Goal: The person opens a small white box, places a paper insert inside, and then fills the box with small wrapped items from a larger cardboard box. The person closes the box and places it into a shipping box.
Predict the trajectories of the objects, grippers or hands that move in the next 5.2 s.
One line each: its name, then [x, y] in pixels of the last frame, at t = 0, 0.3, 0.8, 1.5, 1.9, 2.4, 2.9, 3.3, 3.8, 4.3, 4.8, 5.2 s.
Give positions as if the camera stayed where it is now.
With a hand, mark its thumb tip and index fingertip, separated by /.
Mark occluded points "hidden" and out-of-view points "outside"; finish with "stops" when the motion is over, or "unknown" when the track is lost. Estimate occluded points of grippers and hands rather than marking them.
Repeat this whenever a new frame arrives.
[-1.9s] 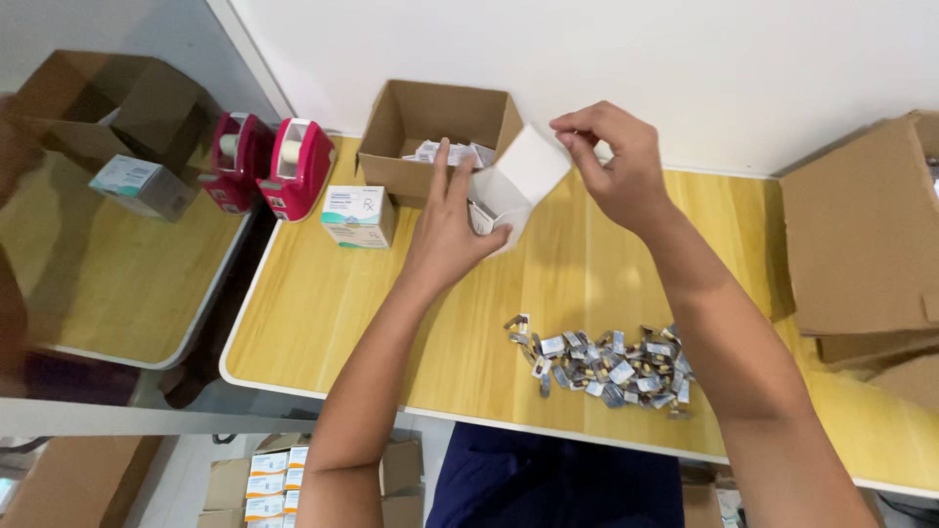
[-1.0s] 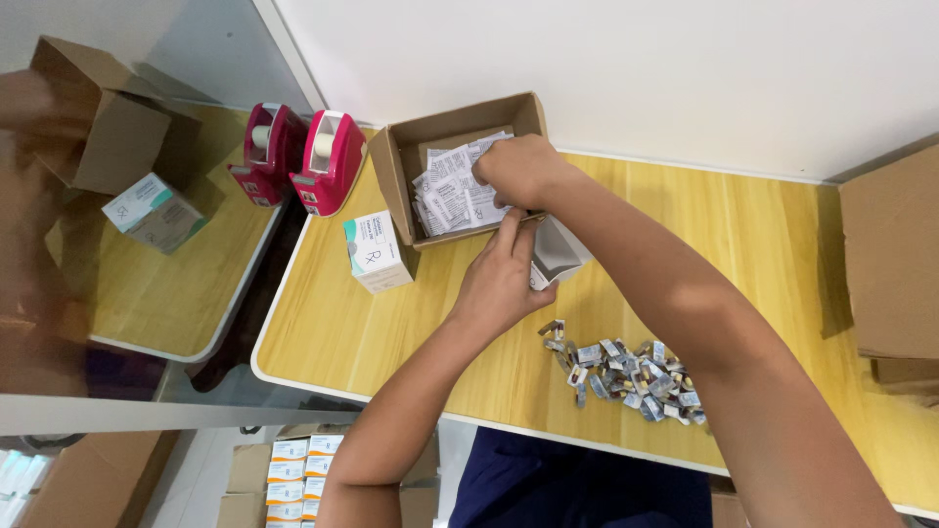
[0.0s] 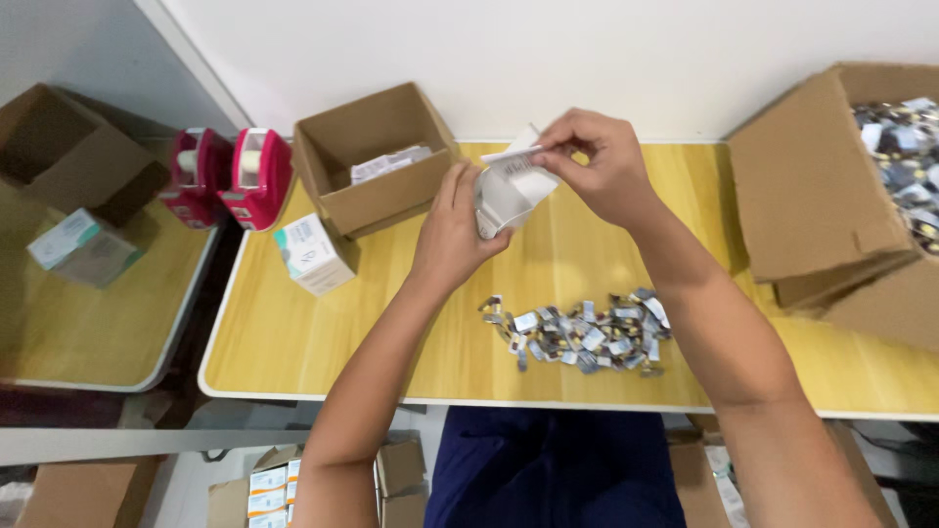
small white box: [508, 195] [564, 206] [576, 223] [581, 234] [583, 232] [588, 217] [593, 211] stops
folded paper insert: [516, 157] [591, 174] [567, 232] [562, 253] [562, 254] [588, 230] [588, 230] [588, 230] hidden hidden hidden hidden
pile of small wrapped items: [582, 334] [582, 334] [582, 334] [582, 334] [582, 334] [582, 334] [582, 334] [595, 335] [604, 308] stops
left hand: [509, 233]/[476, 167] [575, 237]/[542, 162] [567, 262]/[572, 191] [569, 275]/[586, 205] [573, 271]/[587, 205] [576, 251]/[557, 200] [563, 375]/[550, 273] [607, 377]/[591, 299] [936, 223]/outside outside outside outside
right hand: [540, 154]/[543, 148] [606, 180]/[611, 177] [589, 227]/[592, 227] [579, 253]/[567, 245] [580, 258]/[562, 242] [646, 215]/[636, 197] [689, 369]/[710, 277] [610, 379]/[628, 291] outside outside outside outside

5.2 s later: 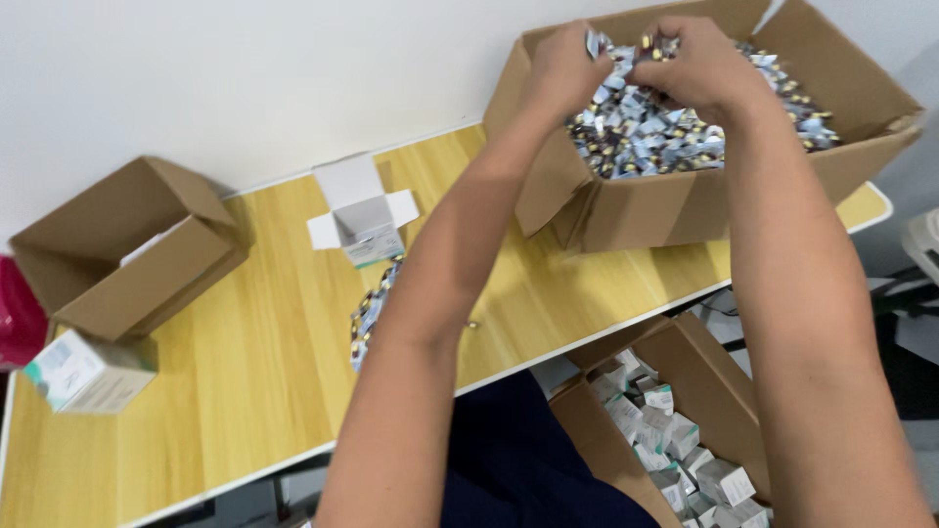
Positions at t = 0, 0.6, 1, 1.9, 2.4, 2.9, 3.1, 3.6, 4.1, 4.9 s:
handful of small wrapped items: [624, 62] [361, 274] [373, 287] hidden hidden hidden hidden hidden hidden hidden
handful of small wrapped items: hidden hidden hidden hidden hidden hidden hidden [650, 93] [684, 47] [367, 242]
left hand: [604, 60]/[590, 44] [348, 276]/[341, 263] [368, 298]/[361, 271] [350, 270]/[352, 257] [355, 278]/[355, 265] [514, 162]/[516, 141] [631, 105]/[629, 73] [622, 127]/[630, 90] [657, 39]/[637, 33] [357, 232]/[349, 231]
right hand: [628, 79]/[635, 65] [392, 297]/[378, 274] [388, 307]/[371, 283] [401, 273]/[396, 261] [398, 267]/[394, 262] [592, 125]/[596, 115] [697, 112]/[706, 89] [659, 121]/[651, 82] [705, 58]/[710, 48] [394, 267]/[383, 251]

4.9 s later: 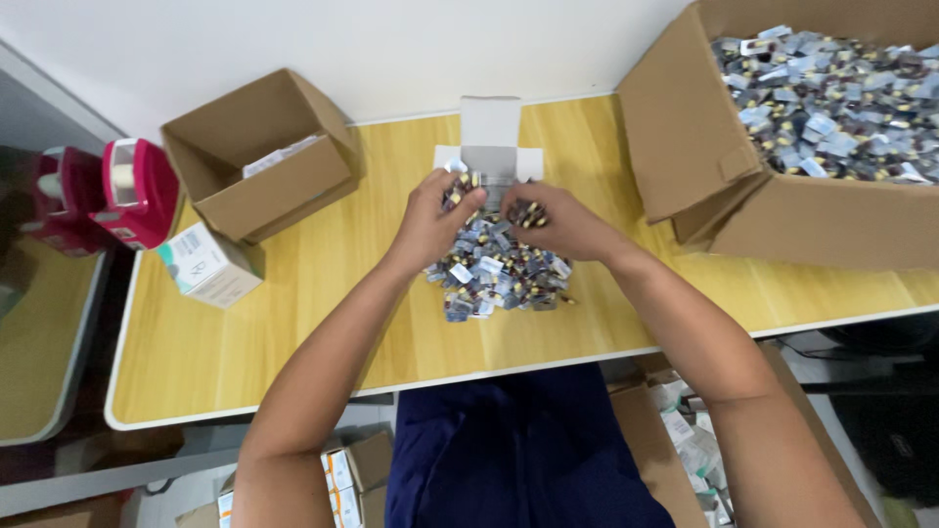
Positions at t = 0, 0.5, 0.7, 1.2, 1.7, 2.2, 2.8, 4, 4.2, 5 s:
handful of small wrapped items: [493, 202] [481, 230] [482, 237] hidden hidden hidden hidden hidden hidden hidden
left hand: [487, 190]/[476, 188] [478, 241]/[474, 222] [481, 247]/[477, 223] [469, 232]/[474, 217] [474, 237]/[476, 216] [470, 244]/[481, 224] [439, 208]/[475, 174] [463, 251]/[467, 233] [465, 253]/[470, 241] [457, 168]/[460, 160]
right hand: [513, 233]/[506, 215] [501, 265]/[485, 236] [503, 268]/[490, 241] [520, 220]/[506, 217] [513, 221]/[505, 217] [512, 224]/[503, 219] [518, 162]/[513, 149] [501, 243]/[493, 230] [504, 241]/[497, 232] [508, 188]/[509, 179]

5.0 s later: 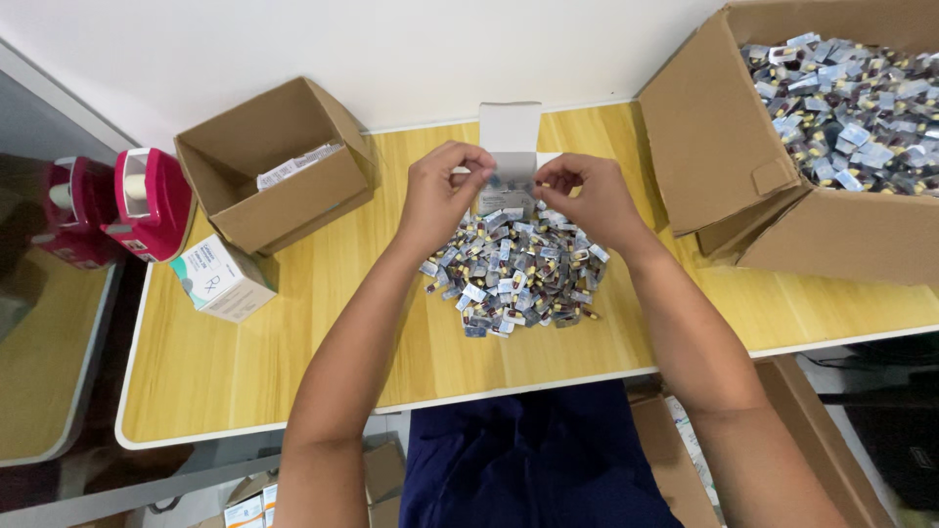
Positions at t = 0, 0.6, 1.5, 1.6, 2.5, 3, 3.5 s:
small wrapped capsule: [538, 185] [516, 176] hidden hidden hidden hidden hidden
left hand: [487, 173]/[490, 164] [470, 230]/[469, 218] [491, 193]/[487, 169] [490, 219]/[487, 202] [476, 167]/[482, 154] [454, 240]/[452, 225] [464, 245]/[465, 238]
right hand: [537, 193]/[539, 183] [532, 162]/[528, 140] [533, 156]/[534, 143] [536, 153]/[538, 133] [515, 200]/[518, 196] [504, 240]/[494, 228] [513, 241]/[505, 226]

